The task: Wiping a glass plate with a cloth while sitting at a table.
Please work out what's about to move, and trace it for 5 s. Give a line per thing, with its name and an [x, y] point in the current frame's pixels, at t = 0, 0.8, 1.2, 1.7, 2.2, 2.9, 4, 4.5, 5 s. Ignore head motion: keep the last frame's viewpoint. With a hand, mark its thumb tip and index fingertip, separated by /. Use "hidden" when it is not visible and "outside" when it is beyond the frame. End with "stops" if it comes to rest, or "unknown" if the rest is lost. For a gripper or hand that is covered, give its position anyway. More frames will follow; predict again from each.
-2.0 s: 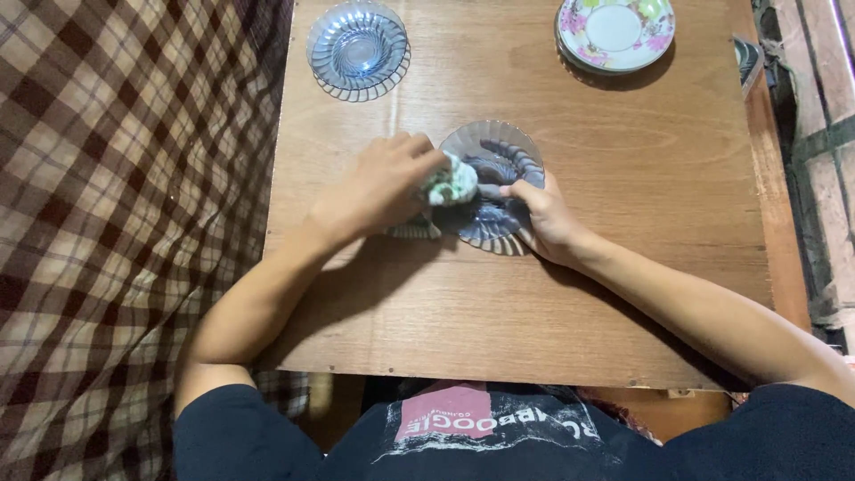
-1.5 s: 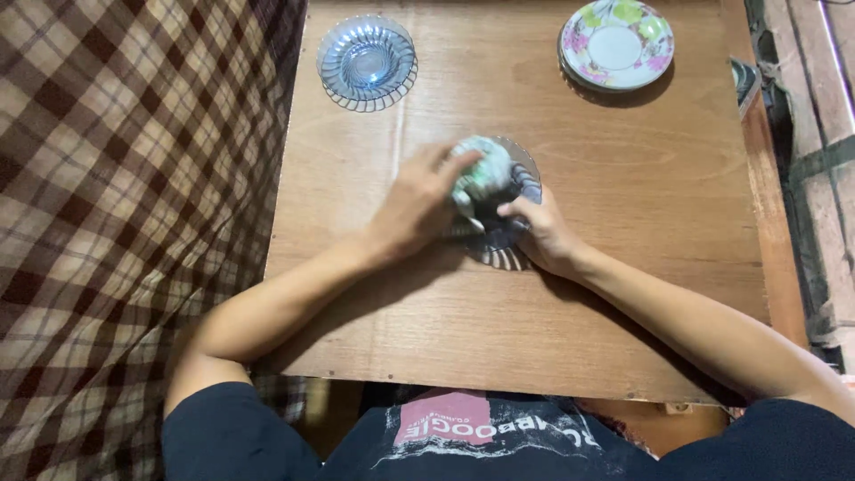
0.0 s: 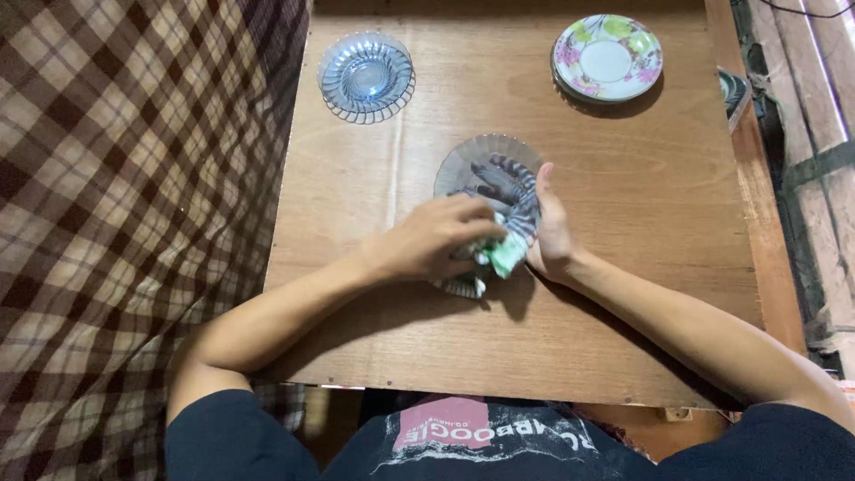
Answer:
green and white cloth: [492, 253] [457, 179] [476, 206] [479, 211] [468, 197] [489, 236] [476, 235] [484, 239] [484, 229]
left hand: [479, 258]/[501, 237] [443, 192]/[462, 155] [460, 213]/[479, 186] [457, 224]/[482, 192] [453, 213]/[475, 179] [471, 250]/[496, 215] [454, 250]/[482, 219] [465, 250]/[491, 219] [468, 246]/[489, 206]

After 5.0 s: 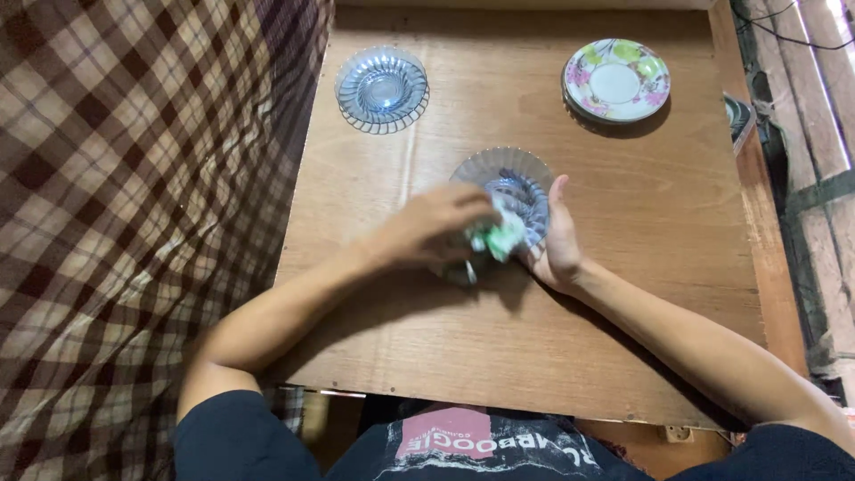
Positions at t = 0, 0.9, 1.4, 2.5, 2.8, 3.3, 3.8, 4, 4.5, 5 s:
green and white cloth: [490, 237] [483, 234] [482, 231] [463, 186] [478, 238] [479, 233] [491, 243] [473, 191] stops
left hand: [474, 253]/[497, 214] [464, 247]/[490, 219] [466, 244]/[494, 216] [446, 206]/[465, 167] [459, 251]/[487, 223] [457, 249]/[484, 215] [468, 255]/[496, 224] [454, 205]/[472, 172] stops

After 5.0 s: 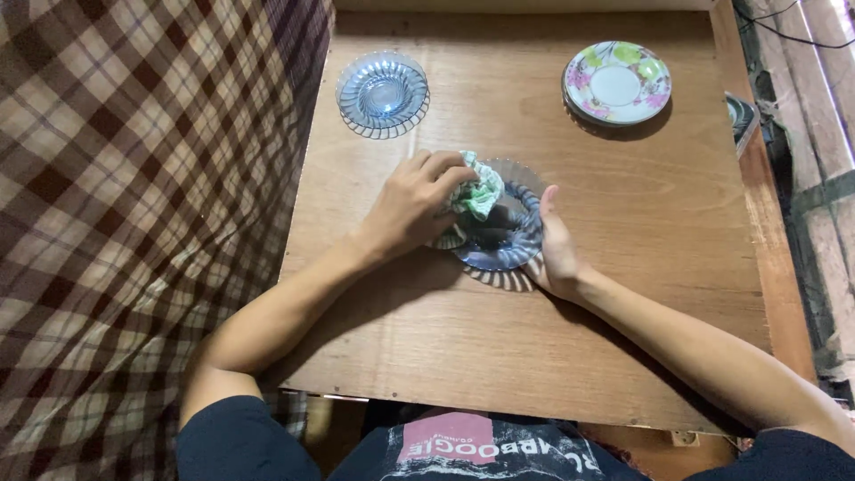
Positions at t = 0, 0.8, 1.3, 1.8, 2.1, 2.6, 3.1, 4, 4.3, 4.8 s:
blue fluted glass plate: [496, 214] [504, 204] [504, 202] [504, 198] [504, 202] [499, 207] [494, 208] [496, 210] [494, 211] [499, 221]
green and white cloth: [472, 191] [487, 237] [485, 242] [487, 230] [496, 223] [485, 204] [494, 232] [476, 192] [493, 229] [505, 255]
left hand: [450, 208]/[473, 173] [468, 254]/[494, 218] [464, 258]/[492, 225] [463, 246]/[490, 209] [473, 241]/[495, 207] [464, 224]/[487, 188] [471, 249]/[496, 211] [461, 206]/[479, 176] [471, 239]/[503, 212] [486, 257]/[517, 235]
right hand: [561, 185]/[503, 181] [567, 183]/[515, 173] [570, 181]/[514, 168] [572, 178]/[516, 162] [568, 180]/[513, 168] [556, 181]/[496, 183] [538, 215]/[538, 188] [552, 184]/[491, 178] [550, 191]/[502, 181] [563, 193]/[500, 191]

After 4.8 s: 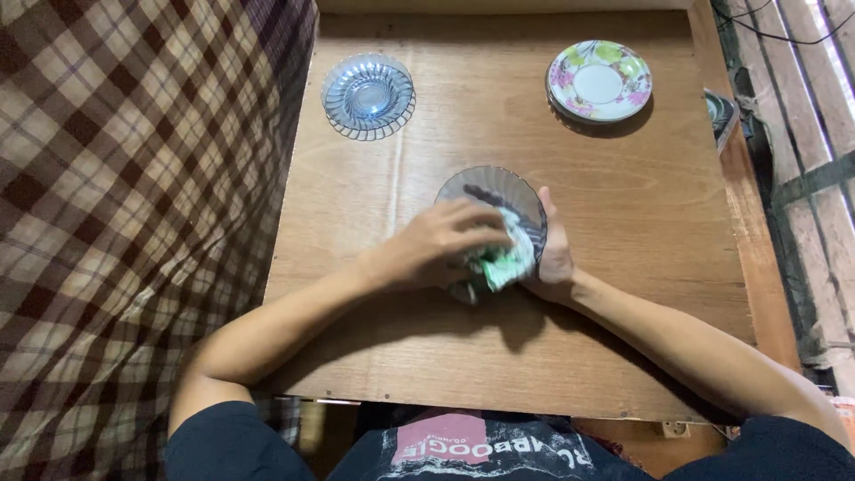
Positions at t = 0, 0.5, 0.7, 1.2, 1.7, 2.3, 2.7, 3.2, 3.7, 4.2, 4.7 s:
blue fluted glass plate: [490, 220] [494, 223] [493, 228] [486, 225] [482, 224] [489, 220] [491, 218] [485, 215] [493, 212] [495, 206] [499, 198]
green and white cloth: [497, 254] [498, 237] [473, 190] [500, 218] [513, 241] [488, 200] [492, 211] [473, 197] [475, 194] [471, 189] [464, 195]
left hand: [478, 256]/[508, 234] [486, 242]/[507, 216] [465, 212]/[479, 172] [487, 222]/[507, 200] [502, 236]/[527, 229] [478, 202]/[495, 185] [475, 217]/[499, 190] [459, 206]/[477, 178] [458, 207]/[480, 184] [459, 199]/[472, 187] [447, 219]/[465, 189]
right hand: [552, 191]/[490, 191] [546, 190]/[495, 185] [536, 192]/[475, 188] [538, 188]/[485, 178] [532, 198]/[481, 179] [550, 186]/[473, 216] [558, 190]/[486, 177] [540, 201]/[502, 196] [496, 195]/[493, 193] [554, 188]/[495, 172] [570, 178]/[511, 161]

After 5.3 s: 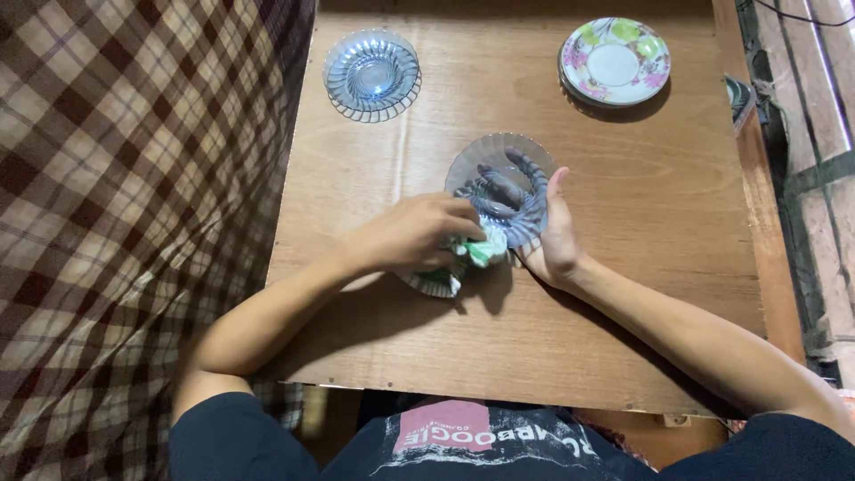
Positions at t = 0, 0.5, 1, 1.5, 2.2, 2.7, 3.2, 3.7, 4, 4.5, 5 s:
green and white cloth: [472, 250] [460, 243] [463, 224] [465, 194] [479, 193] [480, 189] [467, 178] [464, 181] [484, 227] [491, 243] [495, 239]
left hand: [447, 258]/[473, 239] [439, 251]/[463, 228] [442, 234]/[462, 216] [445, 216]/[467, 191] [461, 213]/[482, 185] [445, 199]/[486, 185] [446, 196]/[466, 165] [451, 208]/[462, 178] [467, 257]/[491, 206] [467, 261]/[489, 233] [477, 265]/[495, 227]
right hand: [567, 171]/[511, 155] [572, 169]/[515, 152] [566, 168]/[512, 153] [562, 169]/[509, 156] [552, 180]/[503, 163] [560, 172]/[496, 163] [552, 174]/[492, 164] [556, 179]/[497, 166] stops

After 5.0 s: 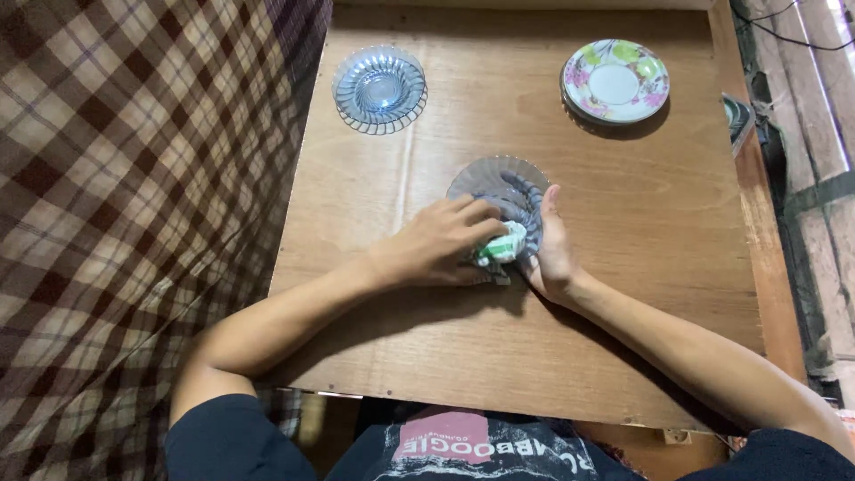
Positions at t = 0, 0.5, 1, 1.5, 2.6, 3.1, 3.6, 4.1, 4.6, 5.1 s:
green and white cloth: [497, 246] [487, 246] [489, 250] [493, 251] [474, 203] [475, 208] [476, 199] [475, 209] [475, 212] [484, 221]
left hand: [479, 271]/[498, 233] [468, 265]/[492, 235] [473, 272]/[495, 239] [472, 270]/[498, 239] [457, 223]/[477, 187] [455, 227]/[477, 194] [456, 215]/[476, 185] [455, 225]/[476, 193] [456, 231]/[477, 196] [462, 230]/[477, 207]

